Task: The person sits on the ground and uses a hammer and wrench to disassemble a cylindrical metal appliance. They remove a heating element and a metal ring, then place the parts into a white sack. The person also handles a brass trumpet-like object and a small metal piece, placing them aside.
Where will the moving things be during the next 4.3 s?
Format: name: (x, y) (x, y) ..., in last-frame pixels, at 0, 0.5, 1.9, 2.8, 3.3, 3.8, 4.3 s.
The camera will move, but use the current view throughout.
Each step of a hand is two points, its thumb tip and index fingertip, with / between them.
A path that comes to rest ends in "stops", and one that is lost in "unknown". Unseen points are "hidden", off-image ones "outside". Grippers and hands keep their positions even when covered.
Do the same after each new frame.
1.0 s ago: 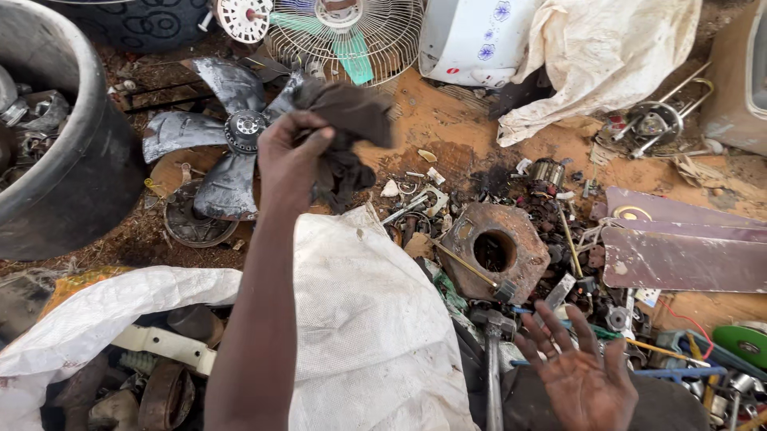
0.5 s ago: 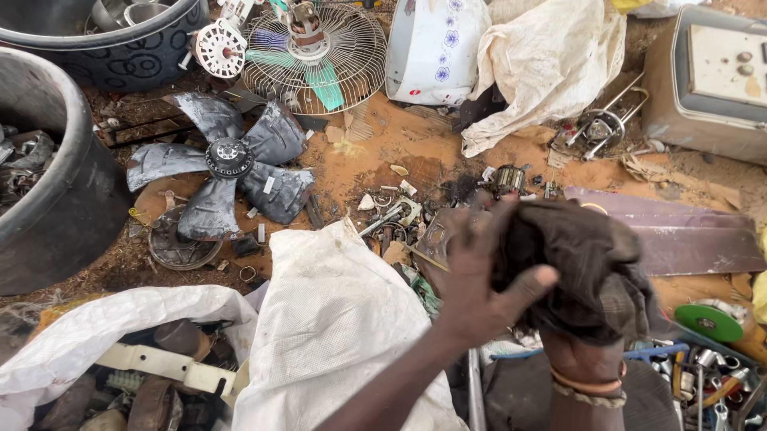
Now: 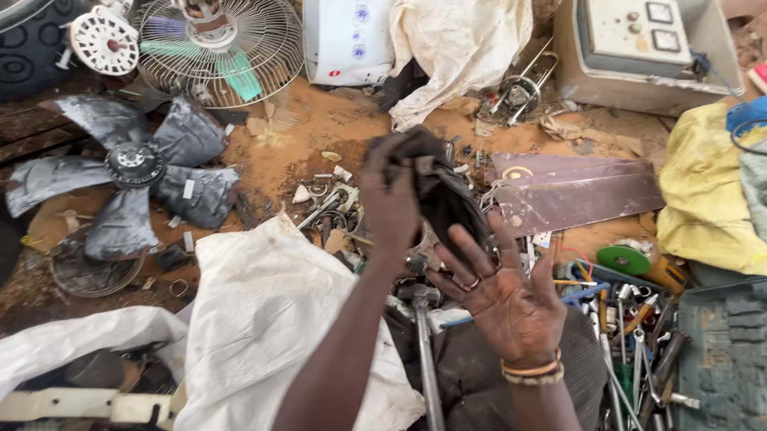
dark cloth rag: (436, 192) (479, 257) (194, 218) stops
metal-handled hammer: (425, 347) (425, 347) (425, 347) (434, 349) (435, 306) (449, 296) (474, 290)
left hand: (417, 165)/(418, 136) (501, 261)/(456, 205) (398, 269)/(401, 256) (396, 263)/(400, 255) (402, 263)/(404, 260) (405, 264)/(408, 259) (407, 268)/(408, 262)
right hand: (556, 254)/(496, 217) (512, 249)/(484, 234) (419, 298)/(432, 294) (424, 338)/(423, 339) (442, 317)/(467, 286) (454, 307)/(476, 280) (477, 320)/(501, 289)

